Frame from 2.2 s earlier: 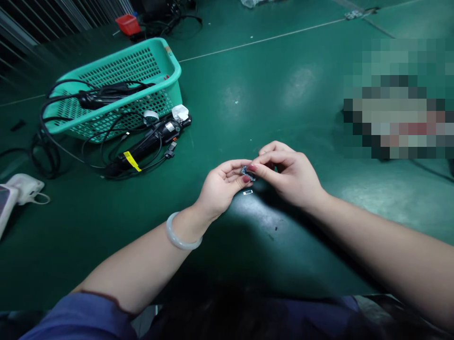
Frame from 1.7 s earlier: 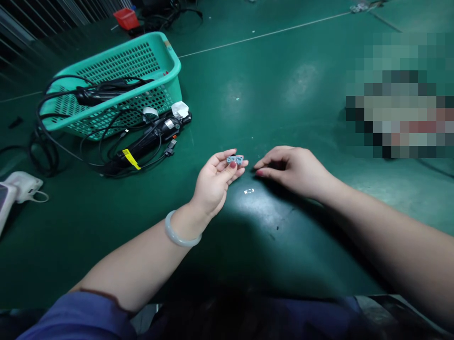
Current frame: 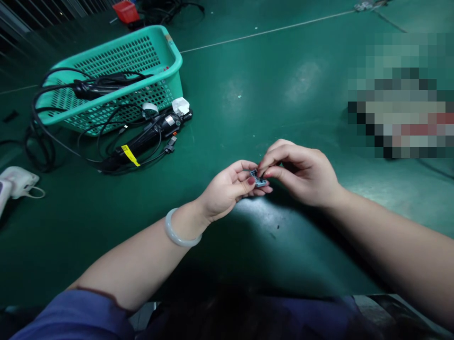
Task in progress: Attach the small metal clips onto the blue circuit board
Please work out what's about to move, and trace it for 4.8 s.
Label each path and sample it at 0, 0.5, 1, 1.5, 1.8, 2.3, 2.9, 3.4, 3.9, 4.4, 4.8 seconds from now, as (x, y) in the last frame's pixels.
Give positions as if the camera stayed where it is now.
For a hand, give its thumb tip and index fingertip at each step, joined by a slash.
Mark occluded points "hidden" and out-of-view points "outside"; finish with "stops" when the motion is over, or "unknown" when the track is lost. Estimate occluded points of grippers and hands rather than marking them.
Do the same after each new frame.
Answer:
small blue circuit board: (259, 179) (259, 180) (255, 175) (257, 179) (257, 179) (251, 169) (249, 168) (248, 167) (247, 165) (236, 159) (241, 162)
silver rectangular metal clip: (250, 190) (250, 190) (250, 190) (250, 190) (250, 190) (250, 190) (250, 190) (250, 190) (250, 190) (247, 190) (254, 174)
tiny black clip: hidden hidden hidden hidden hidden hidden (260, 165) (256, 166) (248, 163) (241, 160) (245, 171)
left hand: (262, 177)/(259, 171) (263, 180)/(259, 168) (259, 175)/(256, 168) (262, 177)/(259, 172) (263, 177)/(259, 171) (257, 171)/(253, 161) (259, 173)/(244, 167) (258, 173)/(244, 167) (255, 171)/(244, 165) (236, 159)/(233, 155) (244, 162)/(236, 157)
right hand: (263, 169)/(260, 173) (261, 169)/(254, 161) (262, 174)/(260, 176) (269, 172)/(269, 183) (270, 172)/(261, 186) (264, 163)/(262, 158) (263, 167)/(256, 161) (264, 175)/(253, 166) (262, 172)/(247, 159) (250, 188)/(249, 189) (258, 171)/(258, 175)

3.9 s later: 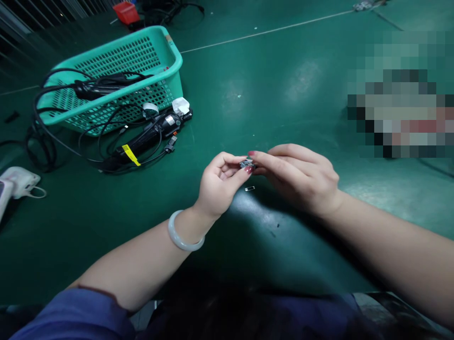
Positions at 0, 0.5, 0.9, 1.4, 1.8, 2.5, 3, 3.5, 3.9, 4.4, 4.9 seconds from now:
small blue circuit board: (247, 163) (236, 158) (241, 161) (244, 163) (245, 163) (241, 160) (243, 161) (247, 163) stops
silver rectangular metal clip: (250, 189) (248, 190) (254, 173) (246, 164) (246, 163) (240, 160) (243, 161) stops
tiny black clip: (248, 162) (241, 159) (245, 170) (250, 185) (254, 198) hidden hidden (254, 164) (255, 164) (255, 161) hidden
left hand: (255, 170)/(244, 163) (236, 158)/(233, 154) (244, 161)/(236, 156) (254, 169)/(242, 162) (255, 168)/(242, 163) (243, 162)/(240, 152) (246, 162)/(241, 154) (254, 169)/(244, 158) stops
right hand: (262, 171)/(247, 158) (250, 186)/(249, 188) (258, 170)/(258, 174) (253, 162)/(252, 166) (251, 164)/(253, 166) (253, 200)/(251, 193) (258, 165)/(257, 169) (256, 163)/(255, 168) (254, 167)/(255, 167) (255, 162)/(253, 162) (254, 164)/(248, 163)

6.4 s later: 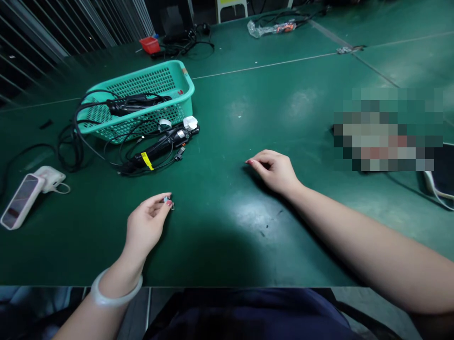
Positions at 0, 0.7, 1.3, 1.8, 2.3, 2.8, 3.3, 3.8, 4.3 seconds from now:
small blue circuit board: (168, 201) (211, 184) (231, 173) (237, 176) (243, 179) (243, 179) (246, 180) (246, 183) (234, 174)
left hand: (173, 200)/(171, 193) (211, 184)/(217, 179) (233, 170)/(236, 165) (236, 173)/(239, 165) (251, 186)/(247, 166) (250, 184)/(247, 167) (250, 188)/(248, 168) (250, 188)/(249, 168) (243, 180)/(240, 164)
right hand: (249, 161)/(247, 166) (252, 164)/(249, 168) (242, 183)/(240, 175) (252, 174)/(252, 171) (249, 179)/(248, 177) (249, 179)/(250, 177) (250, 178)/(254, 170) (249, 182)/(253, 171) (256, 173)/(254, 170)

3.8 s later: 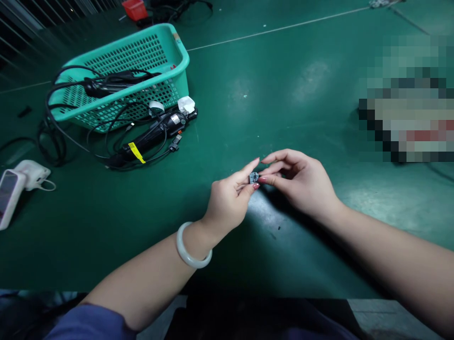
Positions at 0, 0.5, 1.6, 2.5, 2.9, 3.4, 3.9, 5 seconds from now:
small blue circuit board: (254, 178) (240, 167) (251, 173) (255, 175) (232, 159) (236, 163) (241, 166) (244, 169)
left hand: (259, 184)/(258, 160) (250, 174)/(246, 155) (251, 171)/(255, 163) (262, 179)/(249, 169) (229, 159)/(228, 154) (236, 165)/(232, 159) (241, 166)/(238, 160) (251, 166)/(241, 160)
right hand: (258, 177)/(263, 163) (266, 166)/(264, 161) (270, 168)/(261, 170) (268, 176)/(258, 167) (253, 178)/(250, 173) (251, 176)/(248, 177) (257, 169)/(253, 175) (266, 161)/(256, 162)

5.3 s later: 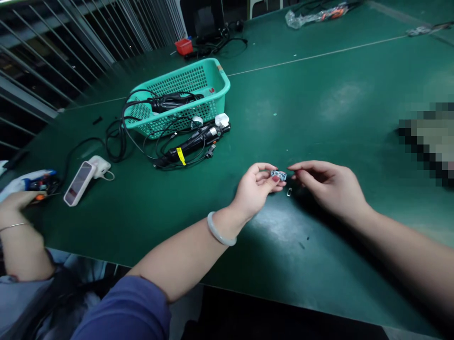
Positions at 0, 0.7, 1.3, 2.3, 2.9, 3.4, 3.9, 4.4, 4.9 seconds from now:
small blue circuit board: (279, 176) (281, 175) (284, 178) (272, 168) (277, 171) (282, 177) (274, 170) (277, 172) (284, 177)
silver rectangular metal clip: (289, 192) (289, 192) (289, 192) (289, 192) (289, 192) (289, 192) (289, 192) (290, 183) (295, 177)
left hand: (283, 174)/(274, 169) (291, 178)/(276, 170) (294, 181)/(279, 174) (273, 168)/(268, 165) (285, 174)/(278, 165) (295, 184)/(280, 172) (282, 173)/(273, 164) (284, 177)/(275, 166) (291, 183)/(282, 171)
right hand: (295, 170)/(288, 168) (290, 179)/(287, 176) (292, 178)/(284, 174) (289, 181)/(284, 179) (290, 176)/(292, 178) (288, 180)/(291, 181) (286, 193)/(285, 186) (297, 180)/(293, 183) (312, 168)/(303, 175)

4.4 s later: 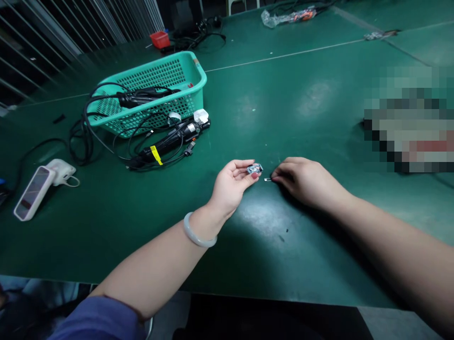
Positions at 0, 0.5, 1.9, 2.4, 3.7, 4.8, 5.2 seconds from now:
small blue circuit board: (255, 169) (261, 174) (256, 171) (257, 172) (262, 176) stops
left hand: (261, 174)/(253, 164) (268, 180)/(260, 168) (264, 175)/(255, 165) (265, 177)/(256, 166) (272, 182)/(261, 171) stops
right hand: (275, 177)/(272, 179) (286, 164)/(279, 171) (265, 198)/(262, 205) (273, 178)/(272, 182) (276, 174)/(270, 178) (273, 175)/(266, 178) (275, 174)/(270, 176)

